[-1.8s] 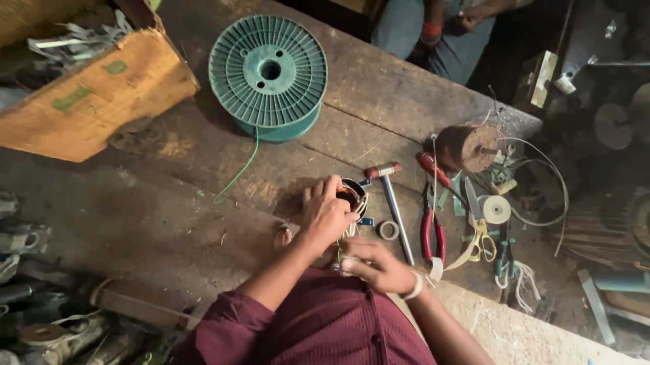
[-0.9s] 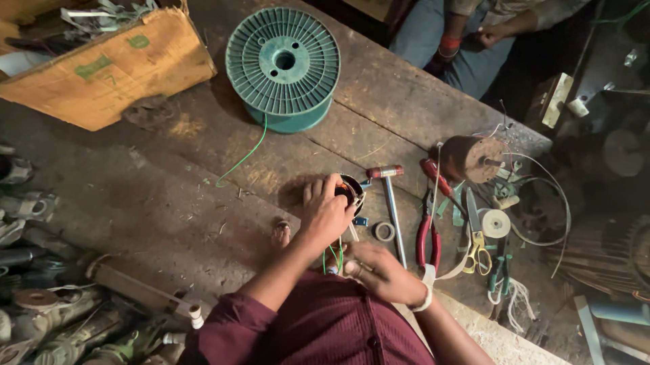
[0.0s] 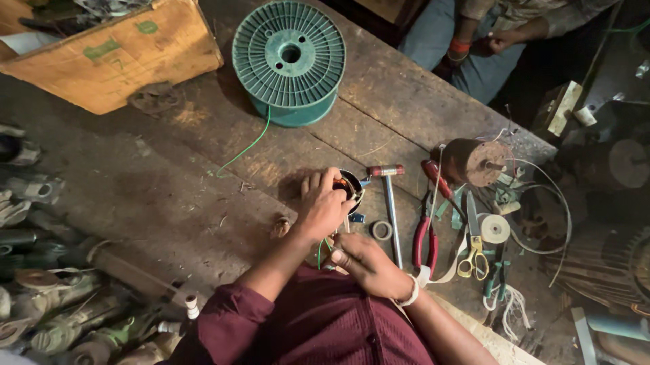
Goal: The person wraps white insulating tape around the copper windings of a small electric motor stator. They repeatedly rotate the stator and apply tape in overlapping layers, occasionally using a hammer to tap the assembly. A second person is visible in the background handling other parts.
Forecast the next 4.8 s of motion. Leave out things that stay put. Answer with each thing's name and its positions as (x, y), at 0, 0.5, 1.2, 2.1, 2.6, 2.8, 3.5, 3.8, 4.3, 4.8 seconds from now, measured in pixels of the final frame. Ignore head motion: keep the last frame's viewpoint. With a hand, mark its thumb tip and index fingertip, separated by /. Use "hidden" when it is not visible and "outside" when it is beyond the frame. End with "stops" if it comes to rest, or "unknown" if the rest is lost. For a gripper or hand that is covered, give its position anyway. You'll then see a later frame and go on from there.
red-headed hammer with metal handle: (391, 204) (391, 204) (391, 204) (393, 197) (389, 199) (371, 208) (375, 215) (370, 184) (363, 176) (367, 179)
left hand: (354, 206)/(344, 202) (351, 210)/(339, 204) (325, 218)/(354, 224) (329, 218)/(360, 223) (336, 218)/(356, 226) (340, 220)/(353, 230) (341, 221)/(356, 229) (338, 223)/(365, 226) (340, 221)/(364, 224) (339, 220)/(354, 231)
right hand: (331, 257)/(340, 262) (335, 268)/(334, 267) (387, 205)/(396, 188) (391, 167)/(396, 157) (416, 227)/(395, 198) (395, 229)/(375, 205) (406, 229)/(379, 210) (395, 216)/(386, 189) (388, 206)/(373, 183) (403, 206)/(385, 184)

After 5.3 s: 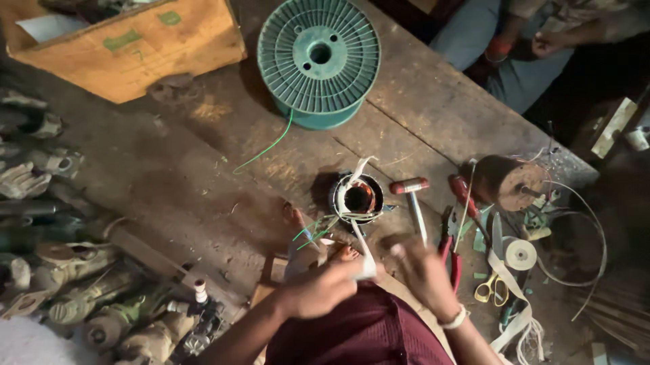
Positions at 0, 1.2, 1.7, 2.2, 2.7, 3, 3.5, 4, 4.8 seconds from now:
white insulating tape strip: (364, 248) (377, 237) (384, 242) (364, 217) (359, 233) (359, 230) (381, 238) (443, 199) (388, 261)
left hand: (357, 283)/(374, 271) (364, 225)/(376, 222) (349, 237)/(360, 220) (345, 202)/(354, 192) (342, 212)/(345, 213) (350, 205)/(355, 201) (352, 204)/(353, 203) (352, 207)/(349, 203) (348, 211)/(344, 207)
right hand: (397, 252)/(391, 244) (374, 234)/(370, 221) (380, 235)/(377, 224) (371, 207)/(368, 196) (382, 223)/(358, 216) (373, 221)/(357, 211) (394, 266)/(387, 267) (503, 253)/(490, 233) (444, 245)/(450, 231)

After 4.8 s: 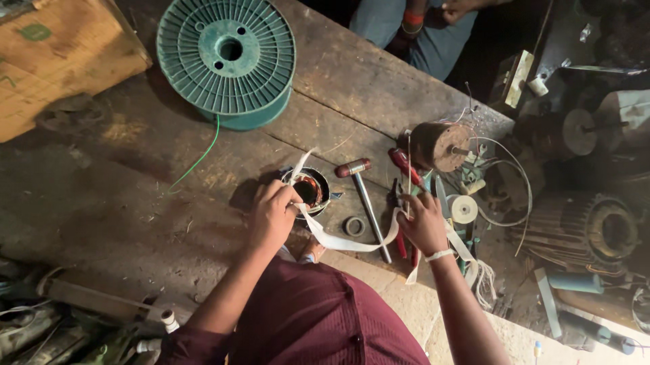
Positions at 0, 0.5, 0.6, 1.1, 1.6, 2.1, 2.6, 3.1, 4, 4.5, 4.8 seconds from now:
small motor stator with copper windings: (307, 192) (306, 190) (308, 191) (303, 192) (295, 188) (301, 188) (306, 182) (320, 196) (305, 179) (322, 191) (326, 193)
white insulating tape strip: (350, 244) (343, 263) (348, 262) (345, 251) (315, 237) (326, 243) (324, 226) (337, 238) (326, 226) (331, 233) (336, 236)
left hand: (301, 204)/(296, 202) (301, 203)/(295, 201) (302, 202)/(296, 201) (299, 204)/(295, 203) (295, 204)/(300, 199) (295, 206)/(301, 202) (299, 202)/(303, 198) (312, 218)/(312, 213) (296, 195)/(297, 188) (320, 223)/(315, 221) (327, 227)/(326, 221)
right hand: (402, 213)/(404, 199) (414, 222)/(418, 212) (415, 221)/(419, 215) (416, 210)/(425, 195) (316, 183)/(309, 174) (354, 197)/(354, 190) (342, 213)/(337, 198) (344, 218)/(339, 204) (331, 184)/(330, 176) (350, 227)/(349, 217) (350, 231)/(348, 218)

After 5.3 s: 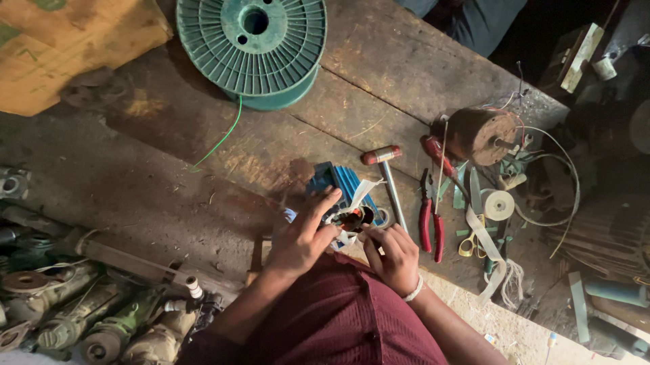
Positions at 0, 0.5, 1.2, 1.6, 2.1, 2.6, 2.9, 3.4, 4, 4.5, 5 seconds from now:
small motor stator with copper windings: (345, 199) (340, 195) (316, 184) (318, 179) (317, 176) (323, 178) (325, 177) stops
white insulating tape strip: (347, 238) (345, 236) (345, 215) (349, 202) (340, 214) (356, 222) (353, 216) (352, 213) (350, 218) (359, 216) (342, 192)
left hand: (339, 230)/(330, 231) (332, 224)/(328, 225) (313, 191)/(308, 182) (314, 187)/(308, 182) (310, 179)/(308, 173) (326, 185)/(326, 182) (319, 184)/(327, 181) (324, 181)/(333, 175) (326, 180)/(332, 168) (323, 179)/(324, 162) (327, 178)/(329, 168)
right hand: (366, 237)/(367, 228) (361, 230)/(353, 212) (312, 183)/(307, 173) (330, 210)/(336, 194) (325, 203)/(331, 187) (355, 190)/(338, 184) (348, 194)/(335, 184) (349, 194)/(338, 183) (346, 190)/(332, 175) (336, 174)/(334, 170) (331, 208)/(332, 192)

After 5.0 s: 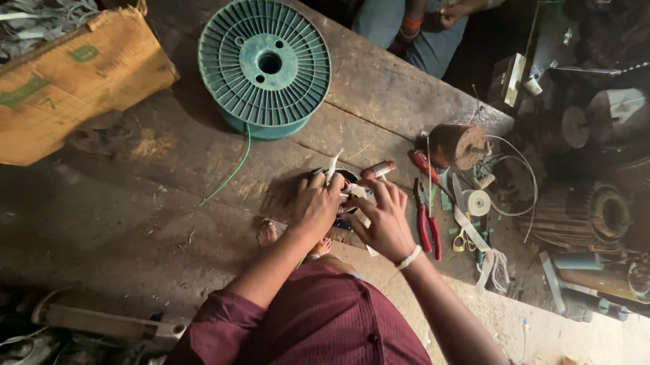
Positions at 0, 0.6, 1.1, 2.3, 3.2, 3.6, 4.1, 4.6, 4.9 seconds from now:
small motor stator with copper windings: (339, 193) (344, 190) (342, 194) (342, 191) (335, 192) (337, 203) (332, 201) (330, 201) (326, 197)
white insulating tape strip: (359, 203) (356, 208) (354, 224) (355, 231) (330, 264) (315, 287) (341, 280) (362, 278) (396, 274)
left hand: (337, 193)/(339, 185) (350, 200)/(344, 188) (343, 198)/(345, 191) (338, 192)/(341, 183) (341, 204)/(335, 207) (347, 217)/(340, 212) (349, 207)/(338, 211) (336, 238)/(330, 233) (325, 230)/(349, 232)
right hand: (349, 218)/(350, 203) (360, 228)/(349, 227) (487, 296)/(487, 281) (360, 244)/(368, 241) (334, 275)/(327, 274) (329, 296)/(317, 284) (355, 291)/(339, 273) (373, 292)/(358, 281) (429, 275)/(395, 253)

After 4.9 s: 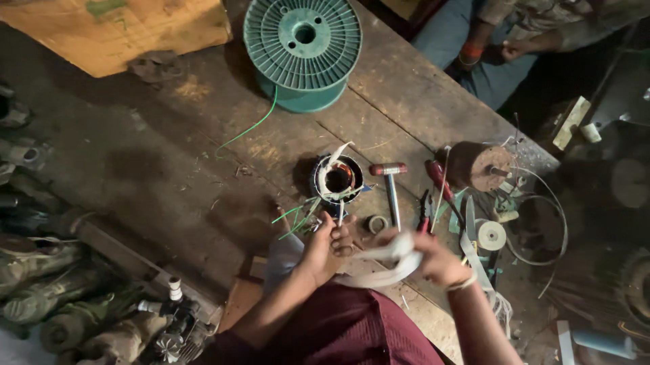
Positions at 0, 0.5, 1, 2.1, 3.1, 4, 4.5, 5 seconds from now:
small motor stator with copper windings: (338, 179) (343, 181) (346, 183) (348, 187) (335, 193) (341, 202) (359, 215) (359, 215)
red-headed hammer with metal handle: (393, 199) (412, 182) (379, 197) (392, 176) (407, 166) (418, 222) stops
white insulating tape strip: (386, 269) (381, 258) (379, 260) (376, 253) (384, 253) (301, 236) (364, 266) (354, 242)
left hand: (329, 211)/(352, 219) (342, 216)/(363, 216) (349, 223)/(362, 227) (351, 225)/(357, 235) (336, 231)/(346, 237) (304, 203)/(307, 223) (342, 270)/(352, 272) (340, 239)/(356, 234)
right hand: (418, 275)/(388, 244) (416, 206)/(417, 180) (393, 224)/(378, 196) (394, 204)/(389, 179) (425, 199)/(410, 165) (345, 244)/(351, 233) (379, 248)/(361, 254) (355, 256)/(364, 239)

